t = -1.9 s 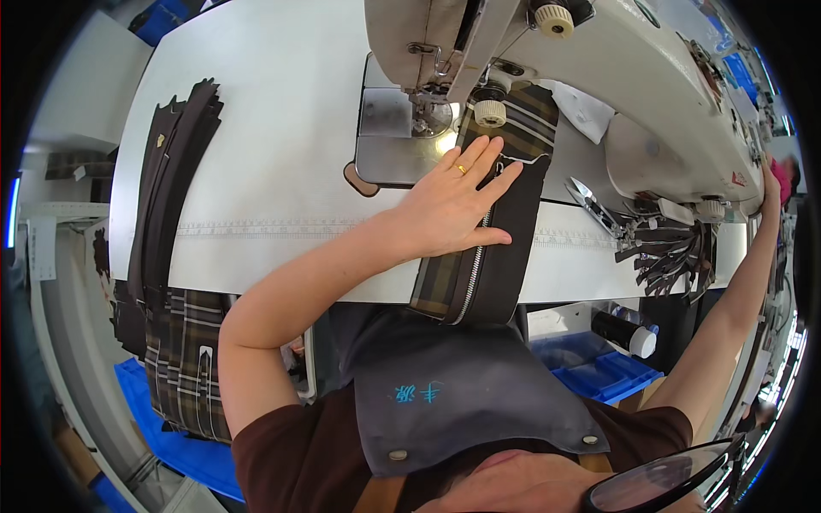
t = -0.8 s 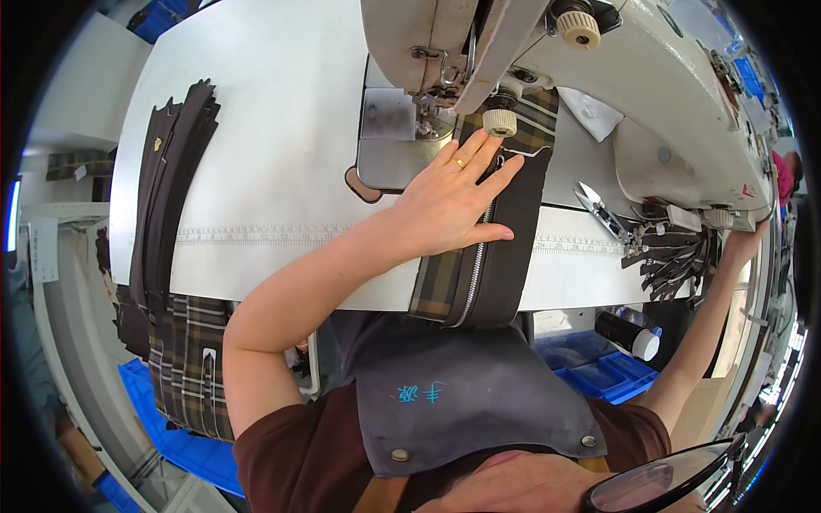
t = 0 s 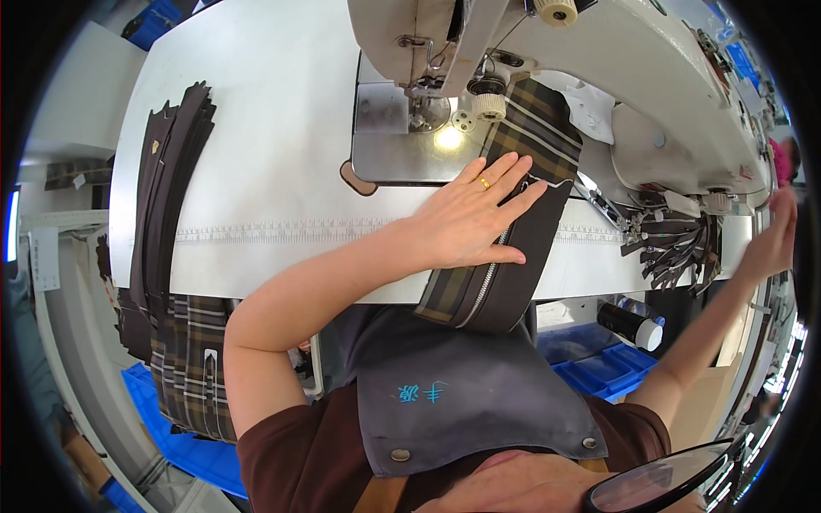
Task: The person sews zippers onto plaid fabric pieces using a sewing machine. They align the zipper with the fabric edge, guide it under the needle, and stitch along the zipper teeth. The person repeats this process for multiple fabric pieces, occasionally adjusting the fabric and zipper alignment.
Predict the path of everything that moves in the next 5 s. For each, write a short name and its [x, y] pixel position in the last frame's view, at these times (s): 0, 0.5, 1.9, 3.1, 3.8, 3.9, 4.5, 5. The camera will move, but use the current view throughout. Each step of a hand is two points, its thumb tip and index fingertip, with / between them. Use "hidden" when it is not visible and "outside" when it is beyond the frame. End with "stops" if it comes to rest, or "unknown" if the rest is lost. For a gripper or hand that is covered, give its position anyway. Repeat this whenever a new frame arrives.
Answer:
plaid fabric panel with zipper: [507, 212] [509, 219] [486, 210] [466, 209] [486, 207] [485, 209] [490, 210] [460, 211]
thin dark sewing thread: hidden hidden hidden hidden [312, 104] [305, 81] [310, 74] [310, 74]
left hand: [521, 260]/[544, 182] [523, 258]/[538, 189] [397, 157]/[393, 157] [331, 165]/[330, 167] [281, 88]/[271, 106] [267, 79]/[253, 74] [455, 211]/[470, 159] [436, 189]/[445, 147]
right hand: [770, 184]/[770, 167] [422, 112]/[438, 111] [485, 115]/[490, 113] [462, 225]/[447, 184] [517, 116]/[505, 115] [522, 115]/[508, 109] [502, 213]/[488, 196] [479, 233]/[467, 217]

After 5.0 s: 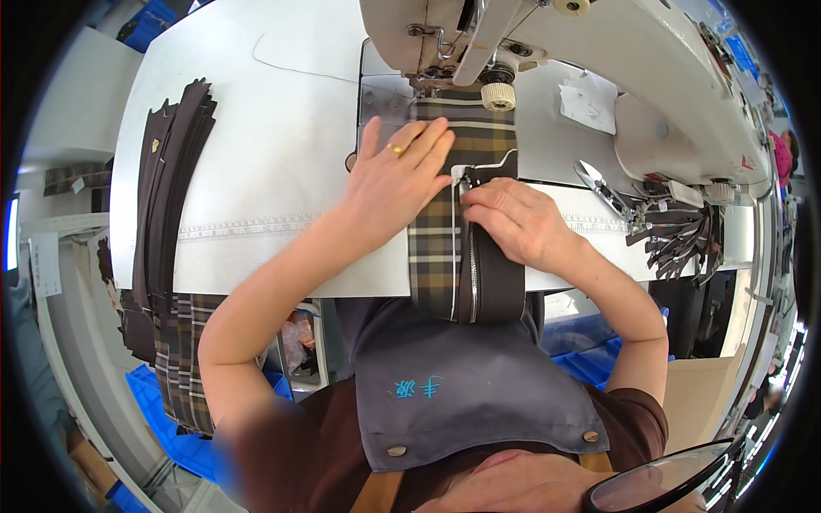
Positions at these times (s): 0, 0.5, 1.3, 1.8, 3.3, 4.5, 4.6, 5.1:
plaid fabric panel with zipper: [466, 203] [444, 182] [438, 178] stops
left hand: [440, 181]/[449, 138] [397, 104]/[398, 74] [382, 102]/[363, 108] [372, 95]/[360, 106] [411, 149]/[417, 120] [400, 85]/[405, 68] [405, 136]/[410, 112] [414, 152]/[419, 128]
right hand: [485, 224]/[473, 208] [467, 150]/[454, 136] [456, 127]/[450, 117] [451, 125]/[446, 117] [453, 141]/[445, 130] [458, 148]/[434, 132] [455, 149]/[436, 133] [458, 147]/[451, 123]

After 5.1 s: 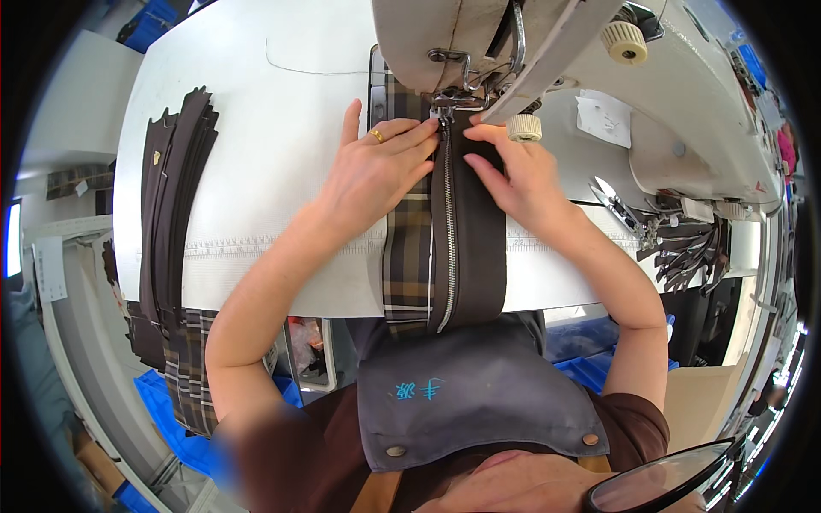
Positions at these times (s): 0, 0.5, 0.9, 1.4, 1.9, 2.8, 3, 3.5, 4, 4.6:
stack of dark brown fabric strips: [168, 194] [168, 194] [168, 194] [168, 194] [168, 194] [168, 194] [168, 194] [168, 194] [170, 220] [177, 214]
left hand: [426, 166]/[432, 142] [422, 182]/[425, 162] [422, 174]/[424, 158] [430, 176]/[434, 148] [422, 165]/[431, 137] [422, 152]/[429, 136] [424, 153]/[429, 136] [425, 172]/[430, 143] [167, 198]/[156, 191] [143, 215]/[141, 201]
right hand: [472, 161]/[465, 138] [464, 174]/[452, 147] [458, 175]/[448, 143] [454, 178]/[445, 146] [454, 177]/[445, 144] [454, 178]/[446, 145] [455, 177]/[446, 144] [461, 171]/[448, 139] [469, 167]/[455, 137] [468, 166]/[453, 137]

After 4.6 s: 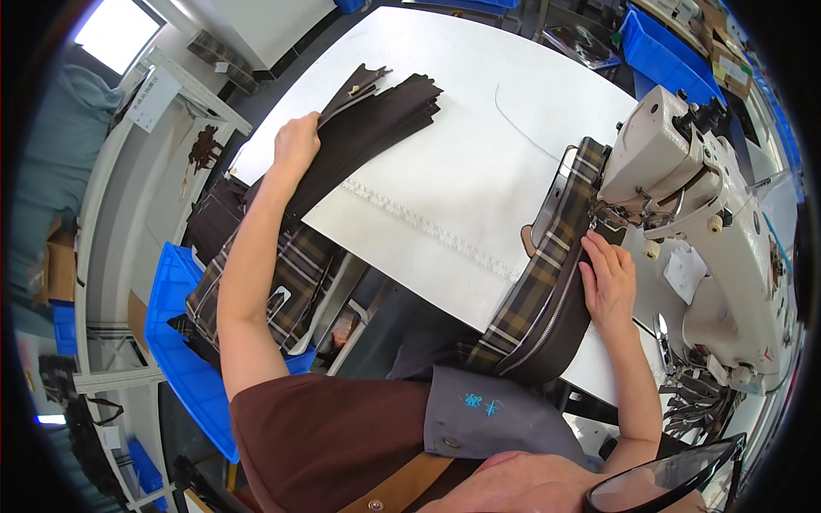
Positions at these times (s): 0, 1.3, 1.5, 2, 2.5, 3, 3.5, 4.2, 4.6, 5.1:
plaid fabric panel with zipper: [564, 272] [563, 272] [561, 273] [556, 276] [561, 276] [562, 284] [564, 283] [560, 286] stops
dark brown fabric strip: hidden [327, 174] [326, 170] [406, 277] [453, 302] [527, 281] stops
stack of dark brown fabric strips: [327, 151] [331, 151] [332, 148] [354, 142] stops
left hand: [309, 127]/[314, 116] [393, 161]/[387, 135] [389, 152]/[383, 135] [431, 281]/[443, 261] [430, 296]/[477, 285] [542, 243]/[574, 235] [553, 236]/[577, 228] [548, 251]/[580, 229] [537, 244]/[580, 238] [534, 240]/[579, 234]
right hand: [585, 265]/[589, 240] [585, 266]/[589, 240] [585, 265]/[589, 240] [581, 264]/[587, 240] [579, 265]/[584, 242] [574, 268]/[584, 245] [573, 270]/[583, 248] [574, 270]/[585, 250] [579, 255]/[597, 229] [647, 296]/[671, 268]

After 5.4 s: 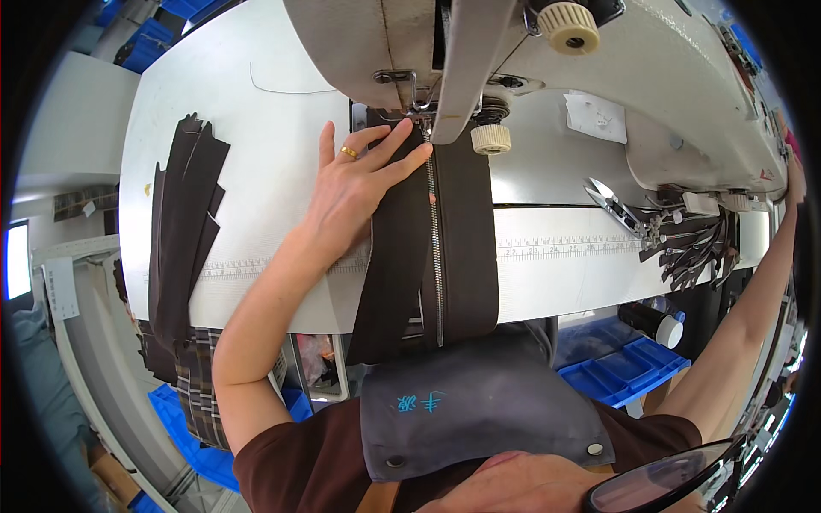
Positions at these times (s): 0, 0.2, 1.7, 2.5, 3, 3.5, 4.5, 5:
left hand: [389, 185]/[428, 148] [394, 188]/[424, 150] [394, 186]/[429, 144] [386, 184]/[428, 145] [388, 182]/[428, 145] [404, 186]/[428, 144] [384, 183]/[415, 161] [388, 197]/[427, 164]
right hand: [781, 179]/[790, 177] [784, 180]/[785, 176] [483, 146]/[471, 118] [440, 124]/[437, 108] [444, 113]/[446, 125] [441, 114]/[446, 106] [432, 134]/[435, 121] [438, 133]/[439, 116]

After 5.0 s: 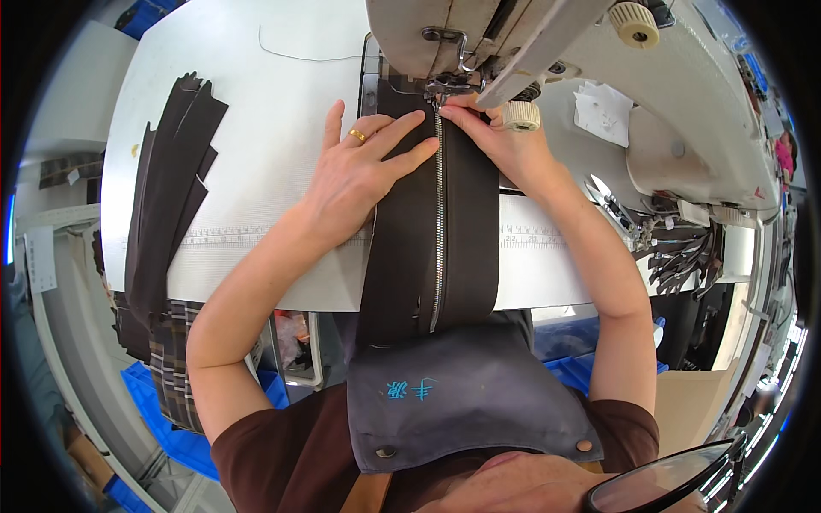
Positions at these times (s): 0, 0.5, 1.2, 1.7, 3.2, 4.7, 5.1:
left hand: [390, 172]/[433, 143] [376, 165]/[429, 139] [379, 151]/[432, 122] [389, 150]/[428, 120] [382, 286]/[412, 272] [413, 139]/[449, 128] [415, 174]/[423, 142]
right hand: [447, 114]/[449, 98] [446, 110]/[450, 95] [481, 122]/[466, 99] [486, 134]/[448, 104] [455, 292]/[440, 264] [450, 307]/[431, 277] [458, 313]/[432, 286]

